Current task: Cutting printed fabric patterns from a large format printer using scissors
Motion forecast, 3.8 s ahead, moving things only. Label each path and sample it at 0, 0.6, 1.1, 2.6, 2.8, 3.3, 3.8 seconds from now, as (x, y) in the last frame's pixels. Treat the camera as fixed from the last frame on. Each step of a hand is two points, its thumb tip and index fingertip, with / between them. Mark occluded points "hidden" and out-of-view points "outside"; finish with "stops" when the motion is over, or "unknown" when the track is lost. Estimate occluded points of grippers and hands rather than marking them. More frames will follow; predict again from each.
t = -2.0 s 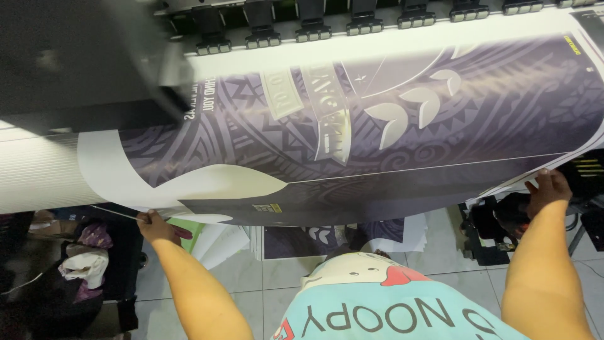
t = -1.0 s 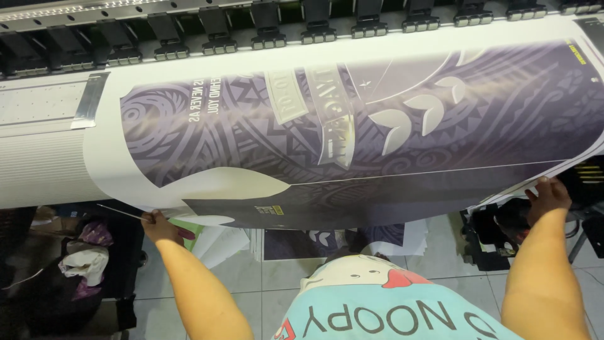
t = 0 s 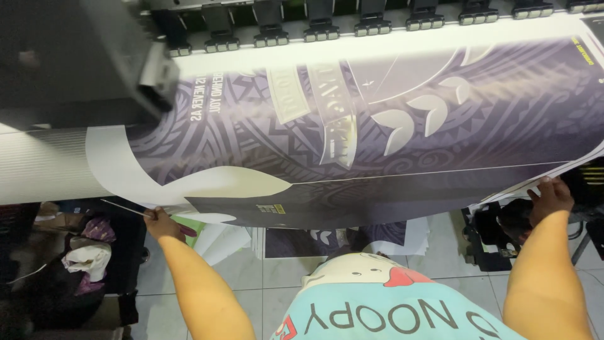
right hand: (546, 175)/(545, 179) (545, 178)/(544, 185) (549, 179)/(548, 185) (533, 197)/(534, 185) (539, 188)/(537, 186) (544, 181)/(541, 186) (541, 182)/(536, 188)

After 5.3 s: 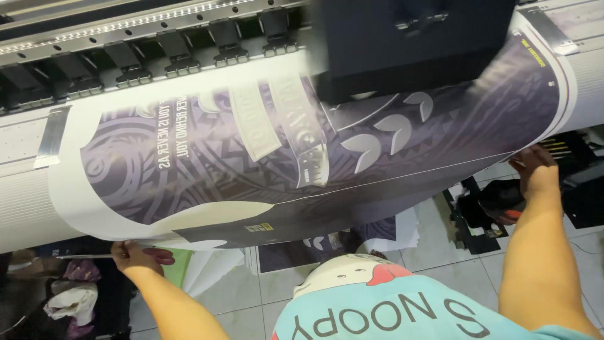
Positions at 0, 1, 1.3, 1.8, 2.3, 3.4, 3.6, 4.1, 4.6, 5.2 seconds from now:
red-handled scissors: (123, 256) (125, 250) (125, 248) (128, 248) (128, 249) (133, 249) (132, 247) (134, 248) stops
left hand: (126, 243)/(124, 239) (126, 237)/(125, 238) (125, 236)/(126, 239) (126, 238)/(128, 238) (126, 238)/(130, 238) (132, 238)/(133, 237) (133, 235)/(136, 237) (135, 237)/(138, 238) stops
right hand: (522, 150)/(524, 143) (519, 147)/(519, 150) (519, 148)/(520, 148) (516, 148)/(516, 150) (515, 149)/(515, 151) (513, 150)/(515, 152) (515, 149)/(517, 153) (513, 150)/(514, 153) stops

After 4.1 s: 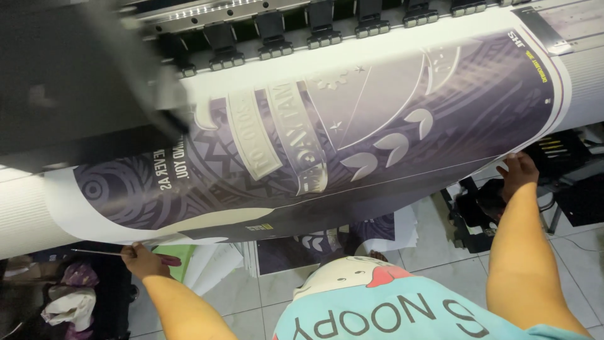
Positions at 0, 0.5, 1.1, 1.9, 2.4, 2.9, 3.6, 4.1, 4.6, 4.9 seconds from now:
red-handled scissors: (131, 255) (132, 253) (135, 254) (136, 254) (121, 253) (113, 246) (114, 249) stops
left hand: (132, 243)/(135, 244) (133, 242)/(138, 244) (135, 243)/(136, 242) (136, 243)/(137, 242) (127, 243)/(118, 232) (113, 233)/(115, 235) (111, 236)/(114, 237) (113, 236)/(116, 238) (117, 237)/(121, 238) (116, 237)/(121, 240)
right hand: (512, 152)/(513, 155) (511, 150)/(512, 152) (510, 153)/(511, 156) (508, 154)/(510, 158) (510, 147)/(516, 140) (526, 140)/(527, 141) (524, 141)/(523, 144) (525, 145)/(525, 147) stops

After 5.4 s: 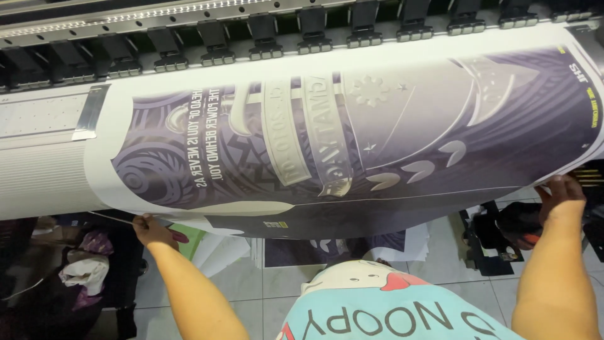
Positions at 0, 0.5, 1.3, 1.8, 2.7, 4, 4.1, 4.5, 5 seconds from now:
left hand: (143, 214)/(146, 219) (144, 214)/(146, 214) (145, 217)/(148, 217) (146, 216)/(149, 216) (148, 215)/(152, 217) (154, 213)/(160, 214) (154, 212)/(160, 214) (153, 216)/(153, 215) (152, 216)/(156, 220)
right hand: (557, 175)/(558, 177) (554, 175)/(553, 176) (550, 178)/(551, 177) (551, 176)/(551, 176) (552, 179)/(550, 181) (548, 176)/(549, 178) (548, 176)/(548, 179) (542, 180)/(546, 175) (538, 177)/(539, 179)

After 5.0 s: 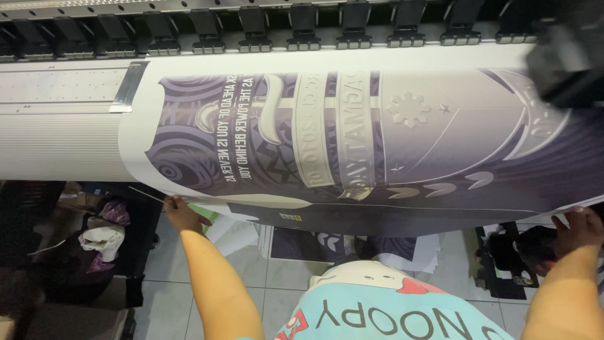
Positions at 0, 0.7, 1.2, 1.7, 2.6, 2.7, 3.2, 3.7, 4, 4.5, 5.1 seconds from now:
red-handled scissors: (173, 205) (175, 205) (157, 197) (162, 196) stops
left hand: (172, 195)/(176, 200) (174, 196)/(178, 197) (167, 188)/(165, 176) (161, 186)/(166, 189) (162, 186)/(162, 185) (162, 186)/(162, 185) (164, 188)/(166, 188) (164, 188)/(166, 191) (164, 187)/(165, 192) (166, 188)/(168, 194) (167, 187)/(169, 189)
right hand: (577, 205)/(578, 208) (574, 210)/(580, 210) outside outside outside (603, 197)/outside (602, 196)/(603, 200) (603, 198)/(602, 198) outside/(602, 197) (601, 201)/(599, 199) (577, 209)/(597, 183)

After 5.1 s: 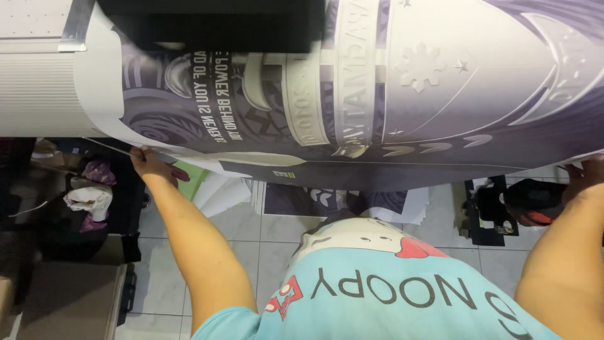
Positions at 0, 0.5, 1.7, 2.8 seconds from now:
right hand: (567, 164)/(593, 138) (565, 163)/(581, 152) (555, 166)/(561, 163) (563, 169)/(569, 161)

